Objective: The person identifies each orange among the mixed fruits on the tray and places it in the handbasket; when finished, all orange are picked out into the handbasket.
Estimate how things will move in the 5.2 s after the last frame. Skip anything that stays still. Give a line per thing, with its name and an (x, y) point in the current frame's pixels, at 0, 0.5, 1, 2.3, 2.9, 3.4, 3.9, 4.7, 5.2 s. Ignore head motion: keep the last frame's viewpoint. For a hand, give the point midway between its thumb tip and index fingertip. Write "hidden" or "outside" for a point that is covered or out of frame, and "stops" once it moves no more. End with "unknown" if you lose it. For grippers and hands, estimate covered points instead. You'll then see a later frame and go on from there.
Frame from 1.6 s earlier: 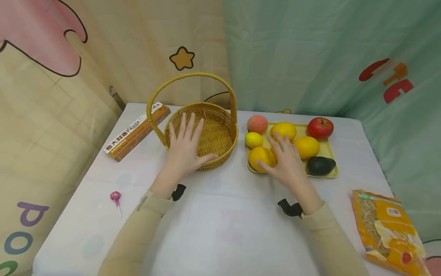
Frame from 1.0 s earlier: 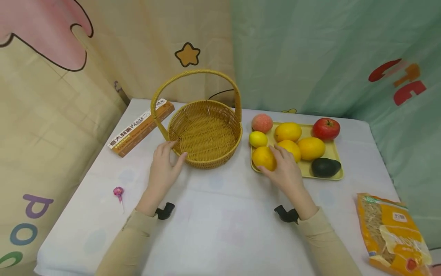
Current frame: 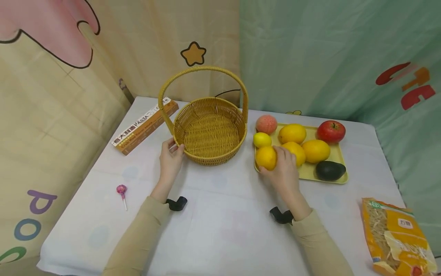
yellow-orange citrus fruit: (267, 158) (236, 131) (208, 132) (215, 125) stops
yellow-orange citrus fruit: (292, 155) (292, 155) (292, 155) (292, 155) (292, 155) (292, 155) (292, 154) (288, 155) (280, 141)
right hand: (267, 157) (236, 130) (203, 130) (209, 129) (273, 138) (299, 145) (296, 150) (290, 153) (280, 140)

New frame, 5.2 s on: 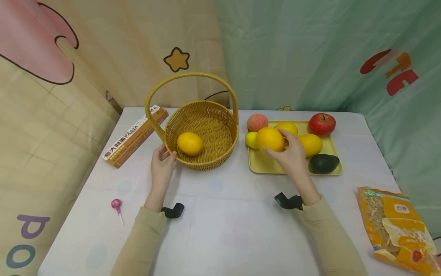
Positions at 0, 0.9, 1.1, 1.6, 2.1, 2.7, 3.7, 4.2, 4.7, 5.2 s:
yellow-orange citrus fruit: (270, 140) (207, 146) (202, 148) (195, 150) (193, 151) (198, 151) stops
right hand: (271, 138) (204, 144) (200, 146) (192, 149) (190, 149) (203, 140) (305, 134) (304, 136) stops

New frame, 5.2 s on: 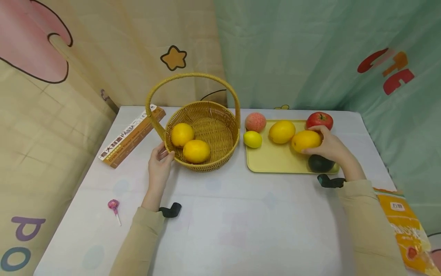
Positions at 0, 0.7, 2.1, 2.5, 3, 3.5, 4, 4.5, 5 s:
yellow-orange citrus fruit: (306, 142) (266, 133) (213, 133) (208, 133) stops
yellow-orange citrus fruit: (282, 132) (282, 132) (282, 132) (282, 132) (282, 132) (282, 132) (282, 132) (292, 140) (291, 140)
right hand: (305, 139) (267, 131) (210, 129) (210, 130) (223, 133) (273, 129) (299, 128) (295, 131) (290, 132)

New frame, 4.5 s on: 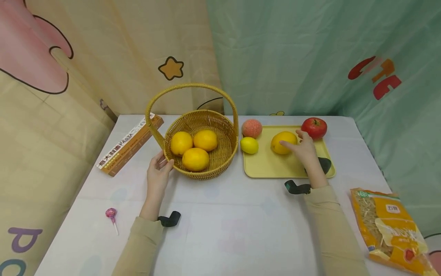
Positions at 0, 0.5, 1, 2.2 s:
yellow-orange citrus fruit: (284, 143) (283, 143) (282, 137) (217, 147)
right hand: (290, 135) (285, 137) (283, 133) (216, 145)

